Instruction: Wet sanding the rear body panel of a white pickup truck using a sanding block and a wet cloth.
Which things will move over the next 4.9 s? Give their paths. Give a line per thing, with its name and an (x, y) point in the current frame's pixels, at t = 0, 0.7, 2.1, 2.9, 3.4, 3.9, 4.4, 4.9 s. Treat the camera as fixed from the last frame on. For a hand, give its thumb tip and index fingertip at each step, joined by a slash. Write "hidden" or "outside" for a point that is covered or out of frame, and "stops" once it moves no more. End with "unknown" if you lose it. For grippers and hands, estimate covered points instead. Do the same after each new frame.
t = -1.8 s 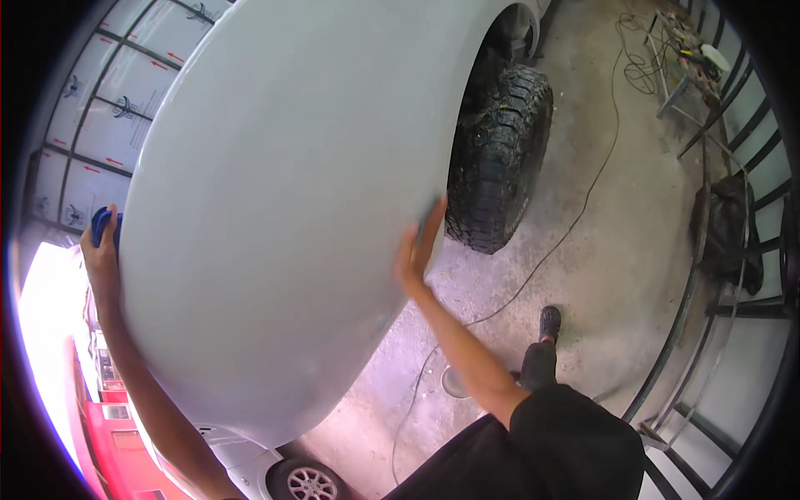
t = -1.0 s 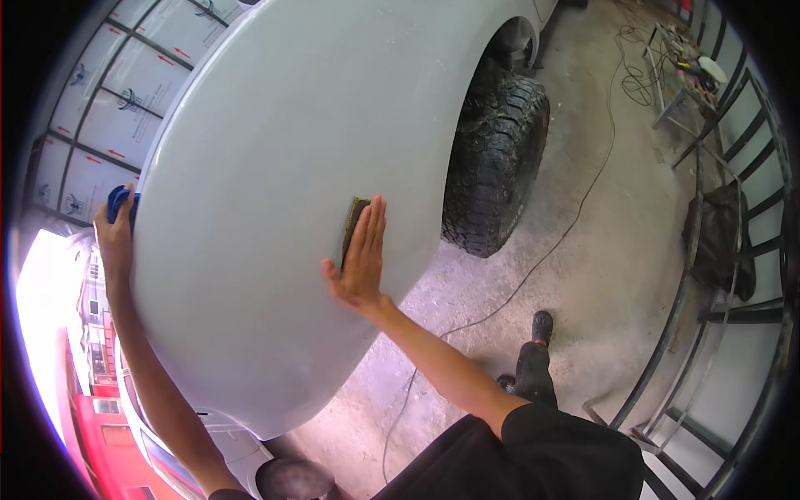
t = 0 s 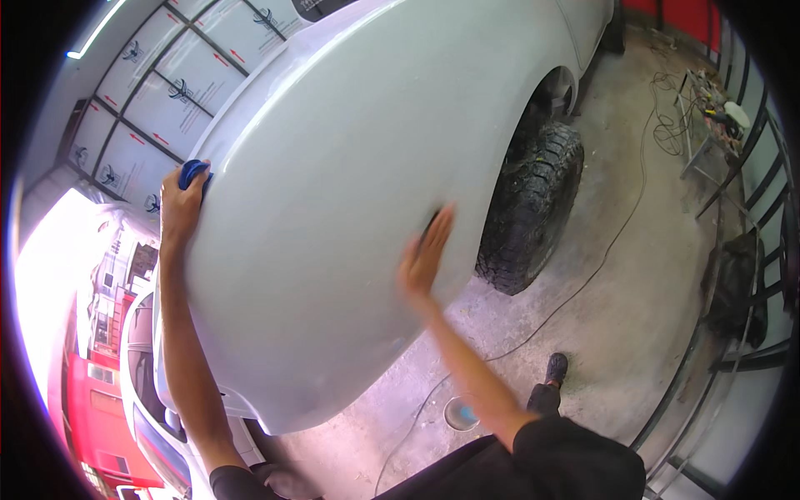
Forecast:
sanding block wrapped in gray sandpaper: (468, 177) (453, 222) (427, 138) (372, 173) (310, 215) (379, 125) (346, 264) (429, 156)
blue cloth: (194, 175) (187, 175) (181, 157) (193, 169) (186, 174) (192, 162) (188, 169) (191, 173)
left hand: (203, 167)/(201, 171) (198, 168)/(192, 173) (189, 157)/(190, 164) (207, 157)/(205, 170) (199, 158)/(198, 163) (202, 157)/(202, 161) (196, 160)/(196, 161) (195, 166)/(196, 165)

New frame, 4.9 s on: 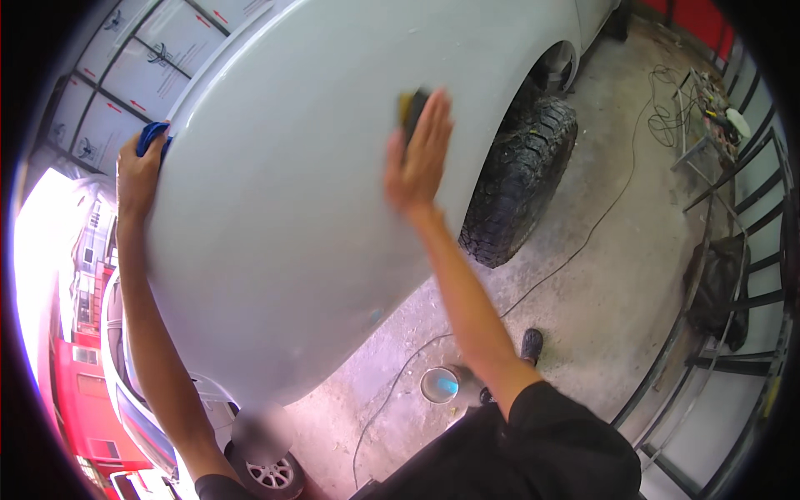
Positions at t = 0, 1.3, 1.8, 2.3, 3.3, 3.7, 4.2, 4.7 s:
sanding block wrapped in gray sandpaper: (412, 119) (443, 91) (452, 144) (459, 118) (480, 93) (470, 104) (440, 178) (512, 69)
blue cloth: (154, 139) hidden hidden (128, 144) (141, 156) (146, 150) (139, 167) (129, 198)
right hand: (393, 135)/(435, 99) (421, 106)/(459, 70) (439, 167)/(461, 120) (442, 150)/(464, 110) (455, 114)/(486, 87) (445, 119)/(483, 92) (431, 168)/(462, 139) (489, 88)/(513, 74)

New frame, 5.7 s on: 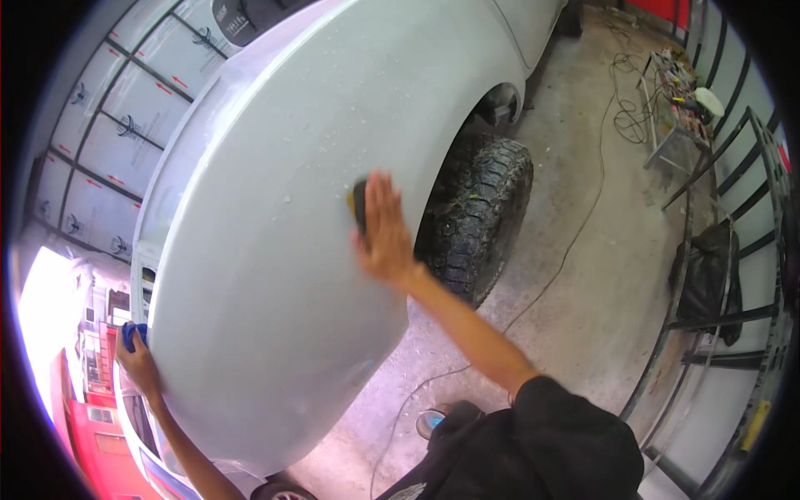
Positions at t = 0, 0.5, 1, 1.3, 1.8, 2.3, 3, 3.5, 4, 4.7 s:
sanding block wrapped in gray sandpaper: (361, 207) (385, 60) (321, 218) (340, 159) (326, 92) (301, 114) (305, 77) (221, 198) (335, 70) (355, 66)
blue cloth: (134, 335) (139, 328) (140, 332) (141, 330) (144, 324) (142, 321) (142, 317) (142, 327) (143, 321) (142, 319)
left hand: (129, 329)/(127, 323) (132, 323)/(131, 317) (135, 327)/(134, 326) (135, 324)/(134, 322) (136, 321)/(136, 319) stops
right hand: (356, 213)/(382, 167) (360, 100)/(389, 58) (324, 205)/(339, 154) (330, 164)/(356, 112) (306, 145)/(319, 91) (293, 144)/(304, 92) (289, 121)/(308, 71) (240, 196)/(242, 136) (290, 136)/(308, 84) (337, 105)/(355, 62)

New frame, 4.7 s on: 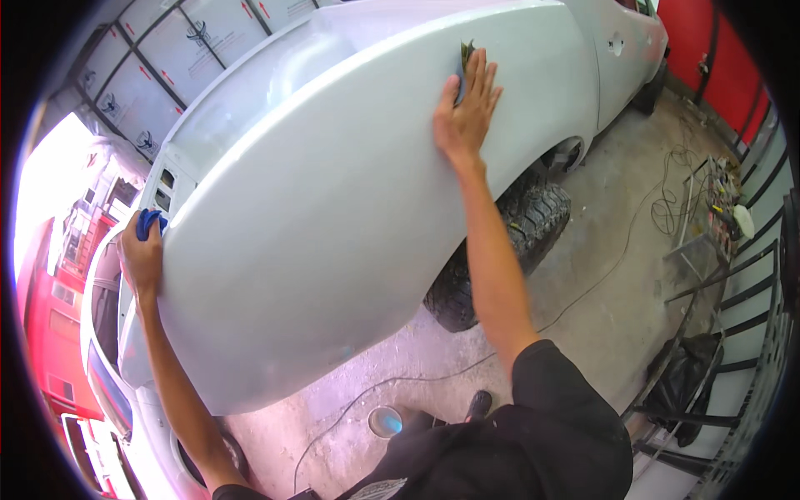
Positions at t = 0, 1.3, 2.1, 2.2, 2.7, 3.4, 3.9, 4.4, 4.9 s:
sanding block wrapped in gray sandpaper: (464, 71) (407, 160) (466, 103) (436, 131) (310, 220) (318, 204) (366, 184) (461, 113) (467, 120)
left hand: (148, 221)/(147, 217) (142, 228)/(142, 227) (145, 221)/(145, 219) (146, 221)/(145, 219) (152, 216)/(151, 216) (159, 206)/(158, 206) (155, 210)/(155, 208) (153, 211)/(154, 211) (155, 217)/(154, 215)
right hand: (435, 98)/(465, 67) (392, 180)/(425, 136) (418, 137)/(462, 105) (410, 147)/(455, 115) (317, 223)/(341, 176) (307, 230)/(336, 186) (364, 196)/(392, 155) (444, 124)/(480, 93) (447, 129)/(484, 103)

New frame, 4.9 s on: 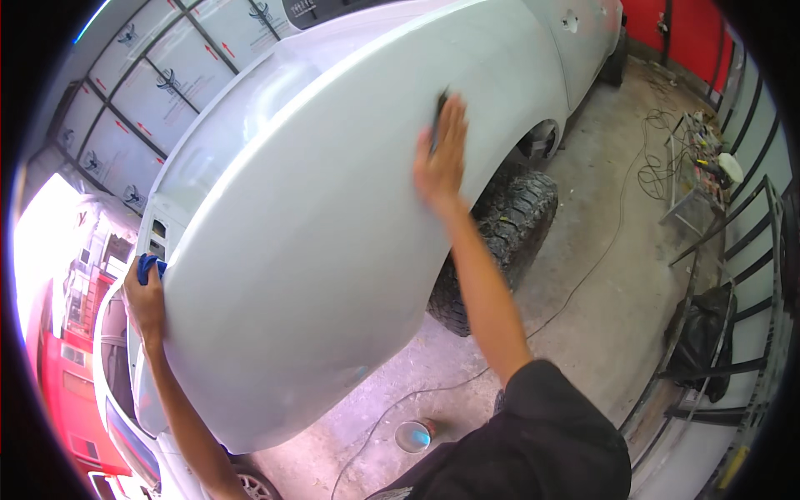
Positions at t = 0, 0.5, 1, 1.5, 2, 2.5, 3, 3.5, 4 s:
sanding block wrapped in gray sandpaper: (439, 120) (386, 207) (465, 123) (439, 195) (422, 207) (452, 141) (451, 144) (456, 159) (457, 236)
blue cloth: (151, 267) (141, 277) (144, 272) (138, 275) (134, 279) (145, 265) (148, 255) (148, 254) (143, 279)
left hand: (149, 262)/(148, 260) (139, 271)/(139, 267) (138, 265)/(138, 263) (135, 272)/(133, 266) (129, 272)/(127, 266) (143, 259)/(143, 257) (149, 251)/(147, 254) (149, 251)/(146, 251) (139, 264)/(135, 267)
right hand: (420, 131)/(453, 100) (376, 215)/(402, 173) (452, 129)/(480, 102) (425, 206)/(453, 175) (404, 222)/(438, 185) (419, 163)/(467, 134) (451, 152)/(464, 116) (460, 165)/(469, 144) (463, 234)/(478, 237)

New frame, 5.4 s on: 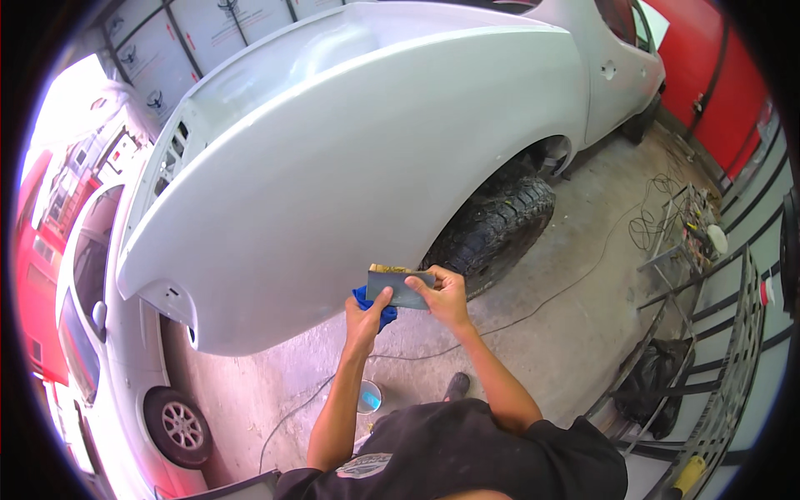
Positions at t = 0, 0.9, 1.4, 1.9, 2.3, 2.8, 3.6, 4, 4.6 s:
sanding block wrapped in gray sandpaper: (400, 287) (473, 103) (443, 48) (463, 47) (466, 52) (432, 80) (433, 101) (444, 85) (431, 94)
blue cloth: (375, 306) (327, 144) (428, 19) (183, 152) (185, 154) (174, 161) stops
left hand: (388, 288)/(388, 293) (344, 118)/(342, 140) (437, 1)/(426, 21) (193, 140)/(186, 146) (192, 144)/(185, 150) (179, 149)/(173, 154) stops
right hand: (408, 278)/(409, 278) (480, 99)/(474, 94) (426, 58)/(457, 41) (451, 49)/(482, 39) (449, 56)/(483, 42) (417, 88)/(453, 57) (424, 103)/(454, 75) (432, 95)/(460, 66) (426, 86)/(462, 67)

